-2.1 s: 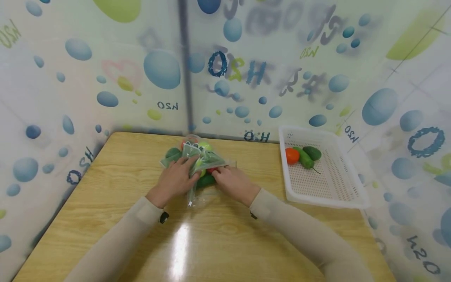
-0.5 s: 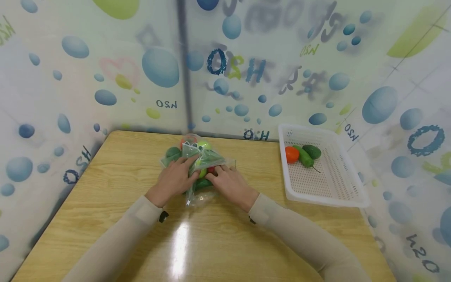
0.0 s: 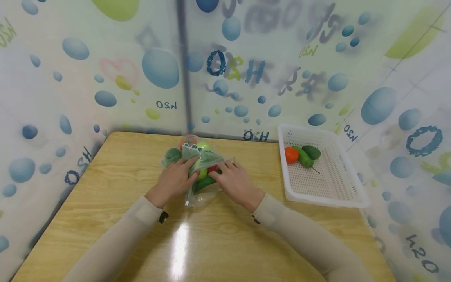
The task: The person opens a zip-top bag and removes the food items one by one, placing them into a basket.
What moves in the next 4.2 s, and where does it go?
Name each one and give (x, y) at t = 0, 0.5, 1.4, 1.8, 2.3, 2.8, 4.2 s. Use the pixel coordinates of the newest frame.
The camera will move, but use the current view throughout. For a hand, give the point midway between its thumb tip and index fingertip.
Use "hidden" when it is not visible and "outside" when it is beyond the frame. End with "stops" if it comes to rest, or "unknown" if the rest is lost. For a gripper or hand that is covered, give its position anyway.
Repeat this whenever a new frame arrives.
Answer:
long dark green cucumber: (208, 181) (212, 177) (233, 165) (249, 159) (275, 151) (300, 152) (306, 170)
right hand: (210, 177) (217, 172) (240, 163) (256, 159) (281, 154) (305, 157) (307, 167)

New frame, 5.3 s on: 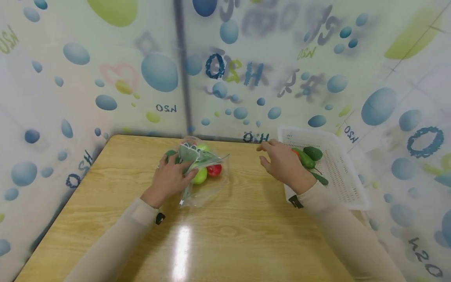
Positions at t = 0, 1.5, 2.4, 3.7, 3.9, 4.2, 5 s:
green apple: (199, 176) (200, 178) (203, 181) (218, 171) (225, 167) (236, 161) (284, 154)
right hand: (255, 155) (196, 178) (196, 182) (214, 173) (221, 169) (232, 162) (280, 154)

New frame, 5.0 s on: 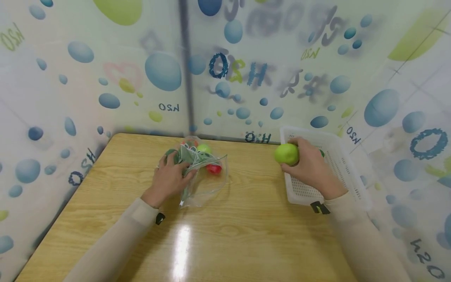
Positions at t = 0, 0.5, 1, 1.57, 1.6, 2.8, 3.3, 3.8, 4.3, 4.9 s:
green apple: (287, 154) (308, 167) (312, 183) stops
right hand: (282, 154) (304, 167) (307, 185) (299, 169) (297, 168) (204, 175) (206, 166) (208, 174) (202, 174) (201, 175)

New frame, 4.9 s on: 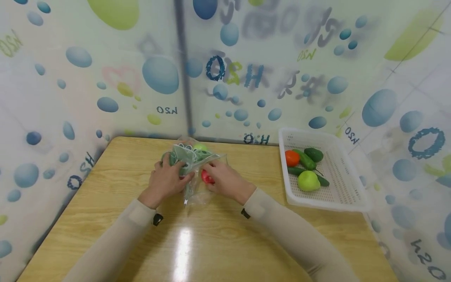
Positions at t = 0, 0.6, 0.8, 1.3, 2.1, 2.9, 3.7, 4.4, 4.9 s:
pinkish-red pomegranate: (209, 176) (216, 171) (221, 168) (240, 158) (287, 153) (294, 164) (292, 170) stops
right hand: (199, 177) (206, 172) (211, 170) (232, 160) (278, 153) (289, 167) (285, 174) (287, 164) (245, 159)

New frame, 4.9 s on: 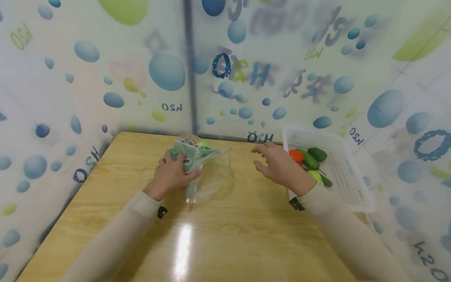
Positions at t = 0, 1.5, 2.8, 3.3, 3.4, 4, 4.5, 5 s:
dark red strawberry-like fruit: hidden (197, 175) (220, 173) (238, 166) (241, 164) (269, 160) (306, 159) (333, 179)
right hand: (250, 157) (190, 174) (212, 176) (231, 169) (234, 168) (262, 161) (298, 161) (330, 182)

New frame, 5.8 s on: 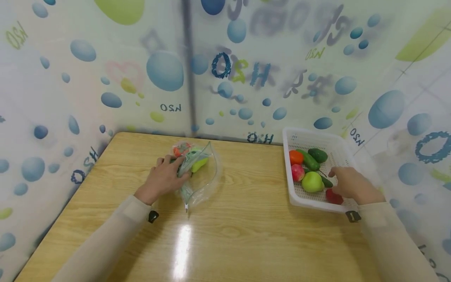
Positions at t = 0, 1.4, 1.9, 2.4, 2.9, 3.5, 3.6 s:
green pear: (199, 160) (205, 170) (210, 167) (208, 171) (209, 168) (235, 152) (242, 151)
left hand: (184, 164) (192, 162) (191, 171) (191, 162) (189, 161) stops
right hand: (330, 184) (206, 169) (202, 171) (205, 174) (205, 170) (229, 155) (236, 153)

